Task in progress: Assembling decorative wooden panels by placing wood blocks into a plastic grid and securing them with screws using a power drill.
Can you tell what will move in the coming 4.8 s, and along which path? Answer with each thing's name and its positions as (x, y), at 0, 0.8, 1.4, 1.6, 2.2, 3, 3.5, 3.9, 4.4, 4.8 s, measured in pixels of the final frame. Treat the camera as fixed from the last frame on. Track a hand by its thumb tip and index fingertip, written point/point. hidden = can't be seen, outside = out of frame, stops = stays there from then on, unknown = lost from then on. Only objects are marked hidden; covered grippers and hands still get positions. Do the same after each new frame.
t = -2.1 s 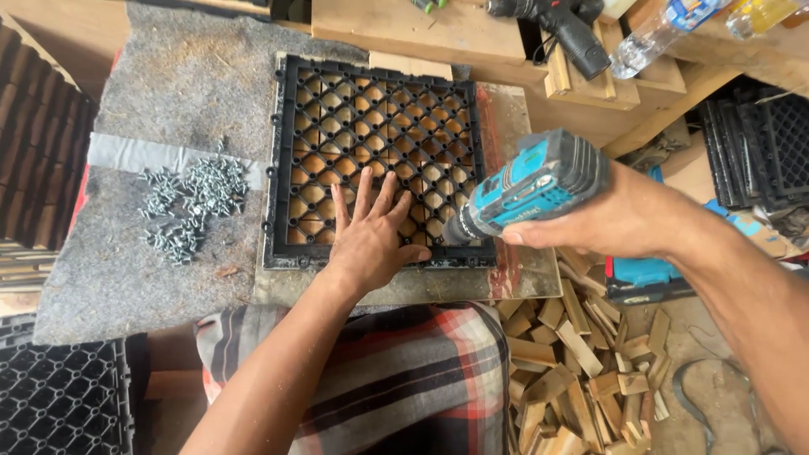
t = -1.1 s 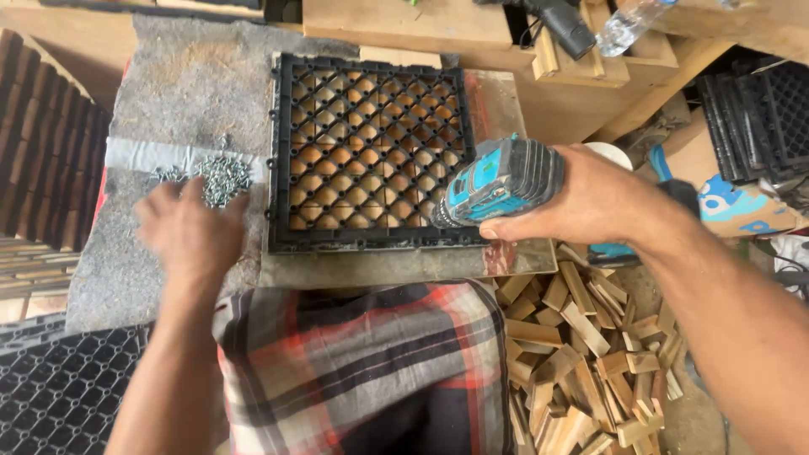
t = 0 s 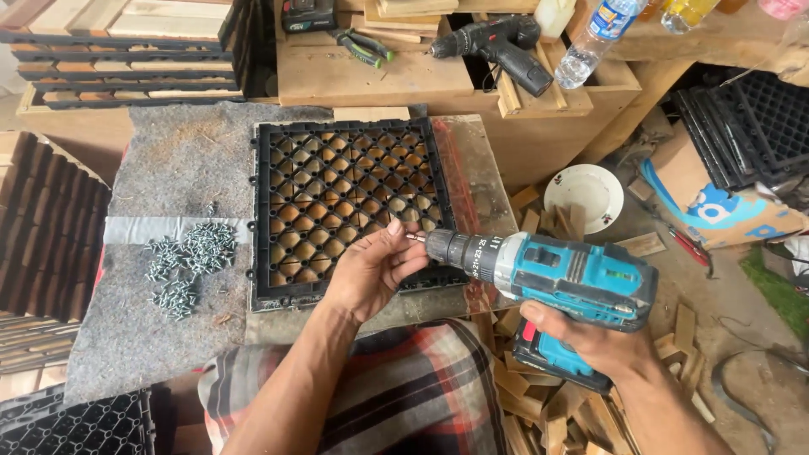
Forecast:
teal cordless drill: (562, 281) (559, 225) (523, 203) (510, 201) (501, 201) (485, 204) (399, 203) (407, 208) (315, 76) (291, 68)
small silver screw: (411, 236) (443, 241) (433, 245) hidden hidden hidden hidden hidden hidden hidden
small silver screw: hidden hidden hidden hidden hidden hidden (266, 188) (274, 191) (225, 129) (225, 133)
left hand: (396, 229)/(417, 229) (439, 254)/(413, 224) (449, 276)/(408, 213) (449, 277)/(408, 213) (449, 278)/(408, 214) (194, 260)/(196, 253) (242, 187)/(254, 191) (261, 183)/(276, 193) (283, 157)/(270, 146) (278, 155)/(270, 141)
right hand: (531, 307)/(538, 282) (533, 268)/(538, 227) (502, 247)/(506, 229) (494, 249)/(492, 228) (488, 251)/(478, 231) (463, 239)/(473, 221) (375, 237)/(391, 222) (384, 246)/(381, 177) (296, 108)/(317, 107) (274, 105)/(294, 93)

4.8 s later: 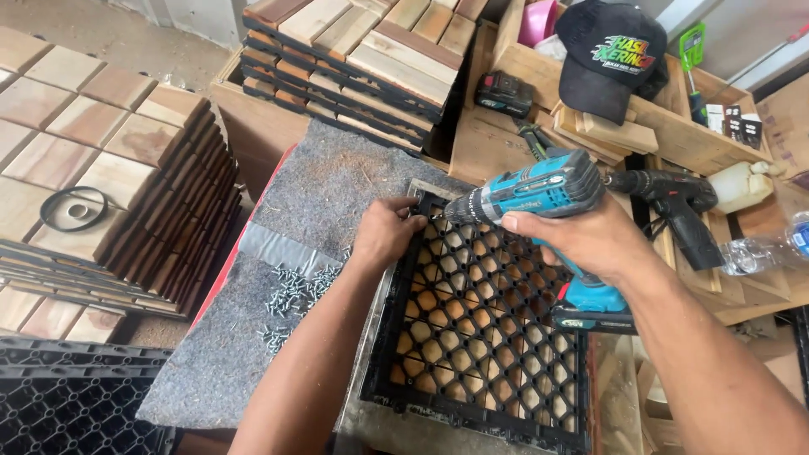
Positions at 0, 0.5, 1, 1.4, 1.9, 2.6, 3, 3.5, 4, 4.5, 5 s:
teal cordless drill: (537, 192) (497, 153) (486, 157) (559, 180) (636, 292) (644, 340) (637, 247) (574, 186) (550, 163) (607, 225) (663, 316)
left hand: (424, 223)/(418, 203) (424, 224)/(417, 203) (423, 224)/(416, 206) (351, 296)/(334, 279) (387, 268)/(378, 251) (450, 267)/(462, 272) (454, 281)/(464, 254) (441, 272)/(456, 256) (462, 261)/(462, 263) (467, 241)/(462, 245) (483, 230)/(487, 246)
right hand: (503, 221)/(518, 210) (476, 191)/(504, 195) (471, 201)/(495, 200) (516, 214)/(534, 218) (583, 312)/(592, 311) (607, 381)/(608, 368) (593, 271)/(608, 261) (547, 217)/(561, 200) (532, 199)/(543, 196) (555, 250)/(582, 259) (613, 323)/(624, 375)

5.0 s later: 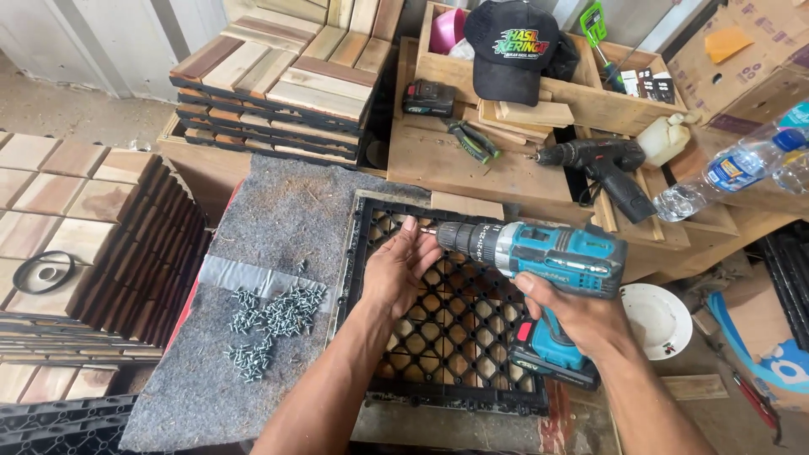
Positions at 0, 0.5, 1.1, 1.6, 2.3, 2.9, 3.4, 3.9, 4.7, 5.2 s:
teal cordless drill: (552, 259) (534, 198) (485, 154) (475, 154) (595, 232) (601, 281) (598, 288) (600, 281) (566, 186) (562, 189)
small silver screw: (422, 230) (442, 218) hidden hidden hidden hidden hidden hidden hidden hidden
small silver screw: hidden hidden hidden hidden hidden (447, 232) (454, 253) (453, 238) (477, 213) hidden
left hand: (414, 218)/(423, 233) (450, 267)/(415, 233) (454, 271)/(405, 233) (342, 260)/(333, 241) (283, 288)/(275, 277) (433, 222)/(439, 236) (448, 237)/(452, 253) (444, 232)/(456, 239) (440, 245)/(442, 243) (432, 244)/(437, 234)
right hand: (512, 273)/(533, 318) (509, 225)/(527, 207) (468, 192)/(480, 183) (467, 197)/(483, 193) (546, 255)/(566, 275) (561, 299)/(572, 334) (559, 313)/(575, 330) (567, 311)/(576, 287) (536, 212)/(557, 214) (535, 221)/(555, 222)

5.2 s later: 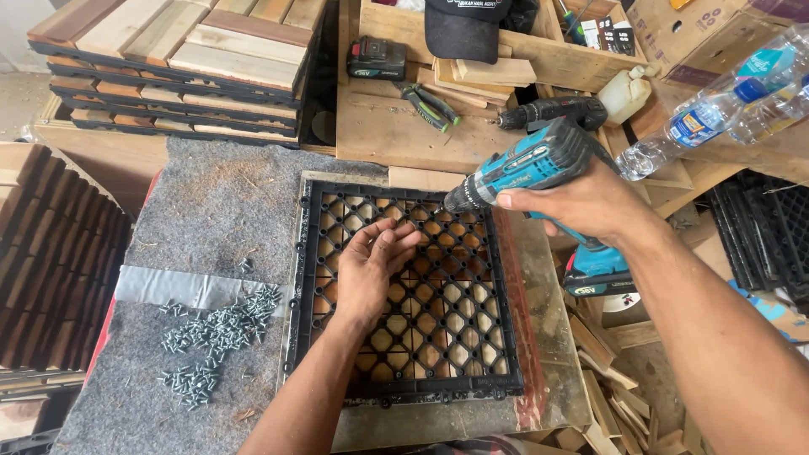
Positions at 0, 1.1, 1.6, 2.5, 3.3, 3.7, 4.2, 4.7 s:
teal cordless drill: (528, 164) (492, 182) (534, 242) (599, 188) (555, 179) (557, 171) (523, 163) (527, 176)
small silver screw: hidden hidden (393, 226) (488, 209) hidden hidden hidden hidden
left hand: (389, 234)/(394, 221) (408, 231)/(400, 224) (380, 221)/(392, 226) (457, 277)/(447, 262) (474, 310)/(456, 265) (473, 311)/(455, 267) (328, 258)/(290, 220) (231, 334)/(219, 315)
right hand: (500, 203)/(521, 202) (474, 232)/(491, 185) (499, 273)/(514, 284) (561, 218)/(586, 223) (534, 214)/(553, 207) (532, 216)/(552, 203) (514, 210)/(528, 199) (522, 222)/(522, 203)

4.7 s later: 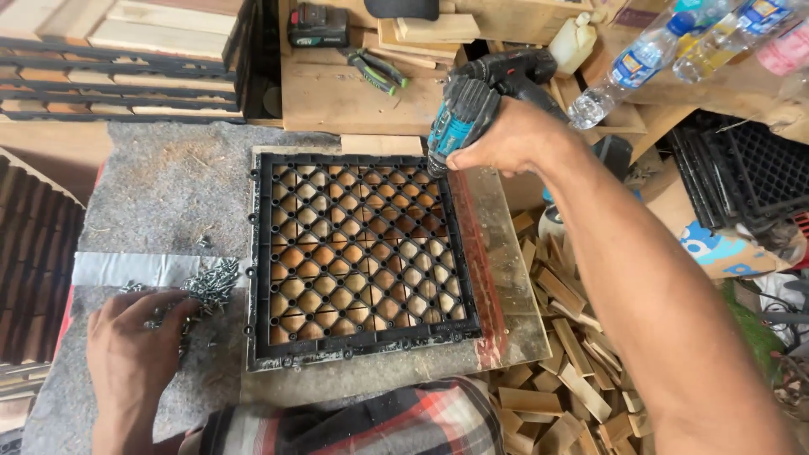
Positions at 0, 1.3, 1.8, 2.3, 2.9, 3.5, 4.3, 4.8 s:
teal cordless drill: (460, 121) (547, 255) (561, 269) (549, 174) (509, 153) (495, 150) (565, 286) (534, 297)
small silver screw: hidden (403, 201) (414, 215) (445, 196) (432, 198) hidden hidden hidden
left hand: (196, 304)/(183, 288) (392, 195)/(403, 204) (403, 208)/(415, 211) (439, 236)/(410, 207) (444, 256)/(405, 215) (221, 298)/(176, 261) (259, 243)/(263, 234) (372, 236)/(382, 242)
right hand: (458, 167)/(461, 149) (516, 283)/(526, 276) (526, 304)/(528, 250) (534, 221)/(536, 205) (504, 201)/(510, 196) (508, 199)/(513, 188) (530, 326)/(538, 283) (497, 324)/(505, 300)

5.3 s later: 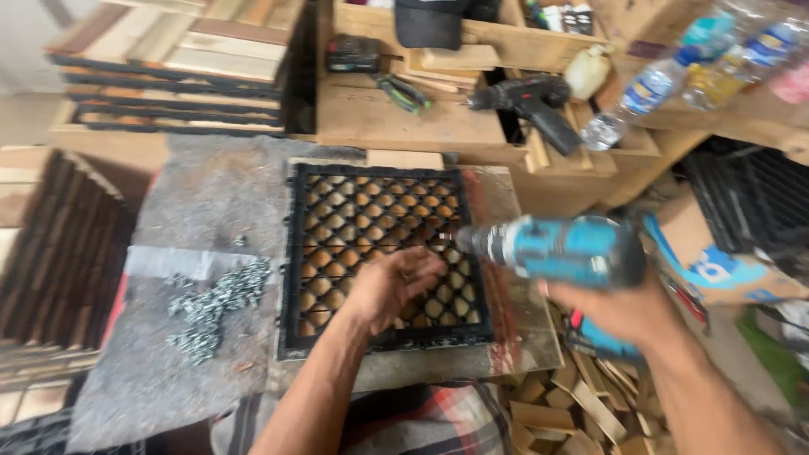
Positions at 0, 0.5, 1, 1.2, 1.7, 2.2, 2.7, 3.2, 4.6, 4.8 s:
teal cordless drill: (562, 250) (541, 199) (522, 176) (520, 183) (553, 238) (555, 311) (566, 338) (551, 356) (529, 210) (522, 213)
small silver screw: (441, 236) (462, 229) hidden hidden hidden hidden hidden hidden hidden hidden
small silver screw: hidden hidden hidden hidden hidden (423, 248) (427, 262) (431, 263) hidden hidden
left hand: (414, 259)/(429, 253) (393, 238)/(408, 244) (402, 236)/(403, 231) (413, 237)/(412, 231) (413, 235)/(416, 241) (415, 238)/(425, 253) (419, 244)/(437, 253) (421, 249)/(436, 256) (314, 274)/(268, 226) (245, 305)/(173, 271)
right hand: (540, 287)/(540, 254) (536, 242)/(544, 239) (524, 225)/(538, 220) (526, 228)/(528, 225) (528, 285)/(534, 241) (545, 333)/(536, 284) (565, 339)/(549, 286) (540, 352)/(538, 295) (543, 257)/(548, 250) (540, 257)/(527, 241)

